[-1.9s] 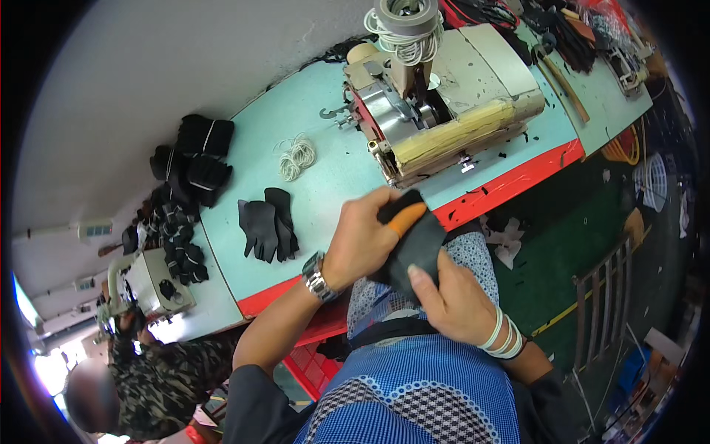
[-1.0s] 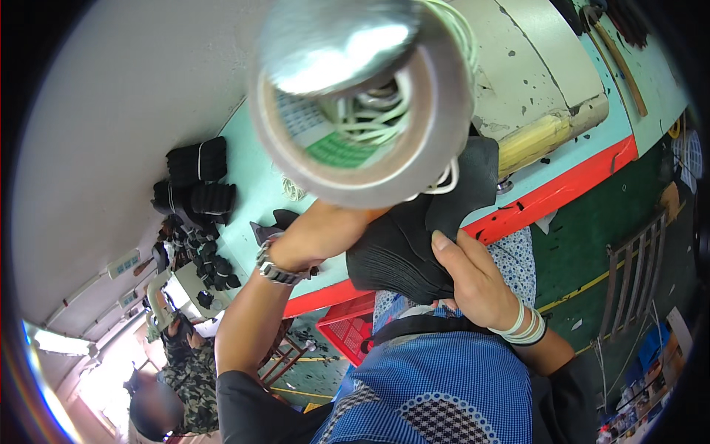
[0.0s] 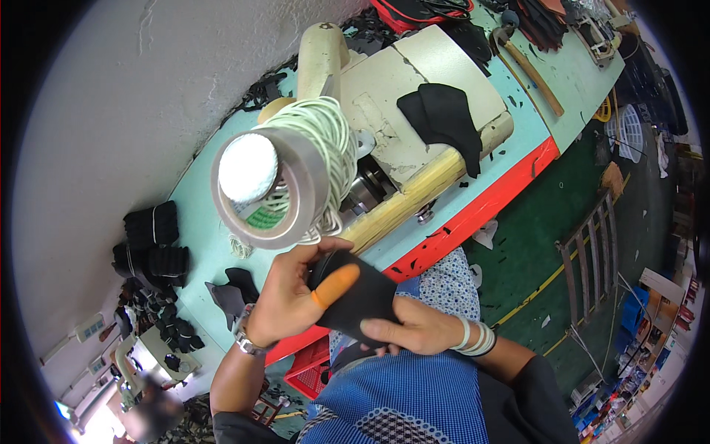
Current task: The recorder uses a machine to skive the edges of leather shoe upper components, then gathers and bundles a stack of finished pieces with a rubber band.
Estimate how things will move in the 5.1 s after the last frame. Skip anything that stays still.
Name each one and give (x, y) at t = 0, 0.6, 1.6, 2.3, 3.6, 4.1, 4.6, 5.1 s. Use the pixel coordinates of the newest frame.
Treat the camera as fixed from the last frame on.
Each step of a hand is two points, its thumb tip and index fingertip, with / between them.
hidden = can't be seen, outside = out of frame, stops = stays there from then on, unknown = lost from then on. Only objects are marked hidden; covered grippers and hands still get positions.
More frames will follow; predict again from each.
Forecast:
stack of black leather pieces: (357, 297) (342, 294) (338, 310) (338, 319) (359, 286) (347, 298) (357, 313) (367, 305)
left hand: (346, 272)/(349, 248) (336, 255)/(333, 256) (311, 258)/(310, 274) (305, 255)/(312, 267) (347, 250)/(351, 250) (335, 255)/(334, 253) (310, 264)/(317, 264) (315, 246)/(317, 247)
right hand: (362, 330)/(347, 324) (356, 295)/(343, 302) (356, 294)/(356, 318) (357, 292)/(355, 310) (363, 297)/(354, 260) (354, 283)/(343, 295) (359, 268)/(366, 301) (369, 253)/(372, 284)

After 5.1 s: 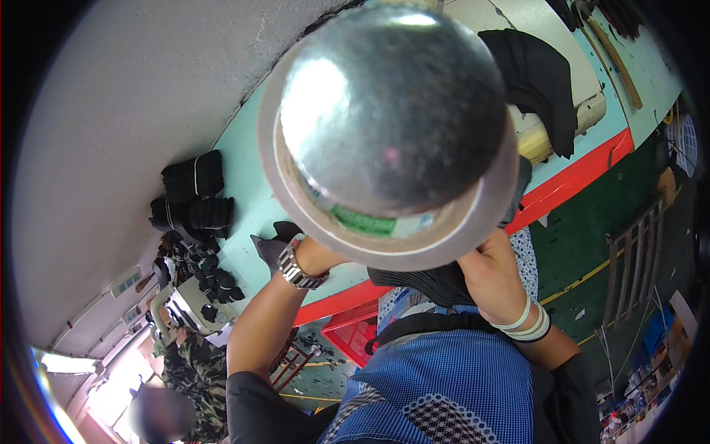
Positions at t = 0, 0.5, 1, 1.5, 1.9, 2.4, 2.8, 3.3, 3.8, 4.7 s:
stack of black leather pieces: (427, 280) (426, 284) (434, 270) (421, 279) (428, 274) (418, 270) (423, 268) (418, 279) (433, 276) (446, 277)
left hand: (375, 208)/(376, 208) (390, 214)/(391, 224) (424, 233)/(423, 218) (398, 211)/(393, 215) (392, 216)/(388, 218) (392, 246)/(400, 235) (396, 251)/(405, 236) (391, 219)/(394, 222) (396, 216)/(385, 222) (394, 199)/(398, 226)
right hand: (440, 226)/(438, 260) (527, 198)/(526, 230) (435, 272)/(420, 256) (424, 230)/(409, 256) (439, 216)/(431, 248) (569, 130)/(580, 71) (434, 269)/(420, 238) (426, 242)/(418, 244) (443, 219)/(434, 216) (459, 220)/(451, 226)

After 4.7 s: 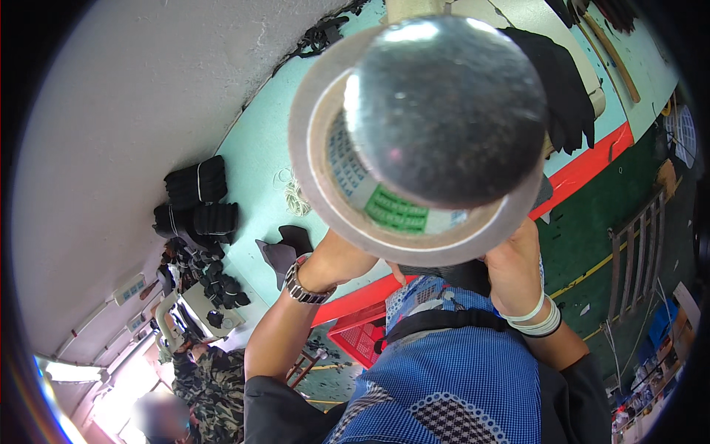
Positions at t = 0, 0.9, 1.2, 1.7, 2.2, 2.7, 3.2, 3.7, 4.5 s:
stack of black leather pieces: (457, 274) (465, 273) (471, 267) (467, 274) (465, 275) (505, 239) (473, 333) (640, 174) (561, 92)
left hand: (404, 198)/(408, 224) (449, 232)/(441, 226) (434, 229)/(442, 211) (420, 200)/(419, 220) (417, 212)/(417, 211) (425, 203)/(428, 198) (494, 334)/(513, 272) (519, 87)/(485, 90) (490, 237)/(483, 248)
right hand: (469, 217)/(461, 224) (509, 247)/(499, 228) (473, 242)/(465, 229) (474, 223)/(462, 213) (481, 217)/(473, 206) (501, 211)/(495, 197) (504, 304)/(466, 268) (634, 171)/(623, 147) (507, 133)/(542, 71)

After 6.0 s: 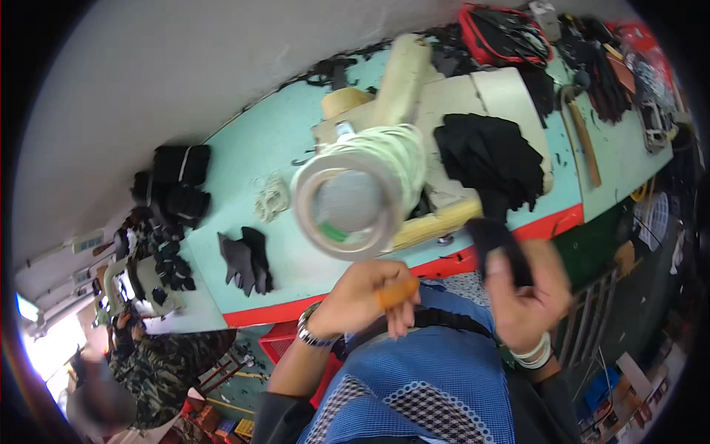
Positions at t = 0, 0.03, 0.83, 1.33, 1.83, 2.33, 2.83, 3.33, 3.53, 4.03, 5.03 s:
stack of black leather pieces: (488, 161) (488, 161) (522, 161) (523, 142) (497, 138) (513, 158) (479, 297) (431, 329) (425, 328) (429, 298) (357, 273)
black leather shoe piece: (497, 246) (538, 243) hidden hidden hidden hidden hidden hidden hidden hidden hidden
left hand: (414, 262)/(415, 278) (419, 278)/(419, 294) (513, 182)/(476, 138) (492, 168)/(493, 110) (473, 167)/(466, 109) (495, 187)/(497, 150) (479, 309)/(465, 271) (416, 333)/(421, 290) (406, 330)/(415, 292) (410, 316)/(415, 274) (361, 227)/(370, 216)
right hand: (471, 242)/(477, 234) (497, 229)/(505, 215) (523, 183)/(522, 146) (561, 133)/(526, 99) (518, 155)/(510, 96) (515, 155)/(519, 138) (464, 273)/(457, 257) (436, 309)/(434, 283) (445, 305)/(437, 276) (452, 306)/(449, 256) (432, 202)/(426, 182)

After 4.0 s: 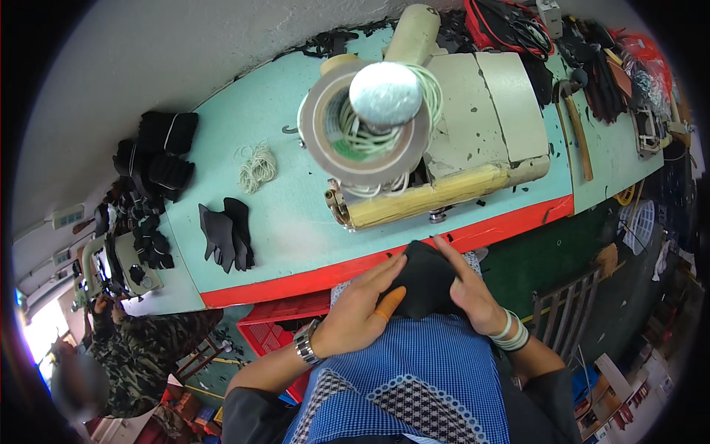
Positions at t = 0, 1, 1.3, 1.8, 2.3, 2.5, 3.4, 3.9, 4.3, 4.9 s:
stack of black leather pieces: (423, 280) (344, 252) (322, 251) hidden hidden hidden (401, 267) (403, 302) (355, 256) (349, 256)
black leather shoe piece: hidden hidden (475, 99) (478, 113) (478, 113) (478, 113) hidden hidden hidden hidden
left hand: (400, 300)/(406, 255) (350, 203)/(359, 193) (341, 215)/(354, 192) (305, 204)/(328, 182) (313, 140)/(331, 129) (308, 155)/(328, 142) (373, 244)/(368, 249) (382, 319)/(393, 272) (351, 213)/(355, 190) (299, 172)/(318, 150)
right hand: (447, 289)/(442, 238) (429, 178)/(423, 157) (479, 144)/(480, 129) (440, 218)/(436, 211) (429, 214)/(424, 202) (432, 210)/(427, 188) (430, 219)/(427, 208) (400, 282)/(391, 256) (431, 223)/(428, 201) (457, 215)/(453, 201)

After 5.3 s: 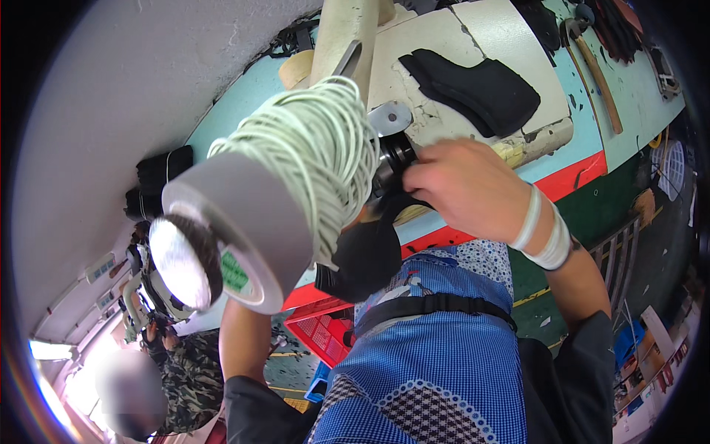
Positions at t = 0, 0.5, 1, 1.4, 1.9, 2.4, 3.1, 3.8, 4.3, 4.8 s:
stack of black leather pieces: (361, 261) (364, 263) (367, 266) (401, 327) (423, 331) (414, 311) (372, 254) (371, 254) (370, 247) (369, 239)
left hand: (333, 203)/(327, 193) (346, 231)/(349, 239) (344, 229)/(341, 237) (361, 320)/(363, 310) (400, 334)/(398, 301) (396, 312)/(401, 286) (321, 237)/(315, 243) (318, 234)/(312, 234) (322, 226)/(316, 223) (367, 188)/(359, 181)
right hand: (427, 195)/(422, 190) (424, 199)/(420, 192) (434, 197)/(428, 182) (437, 179)/(436, 151) (380, 229)/(383, 215) (411, 284)/(398, 263) (461, 186)/(453, 177) (435, 198)/(431, 190) (441, 204)/(435, 191) (465, 154)/(468, 140)

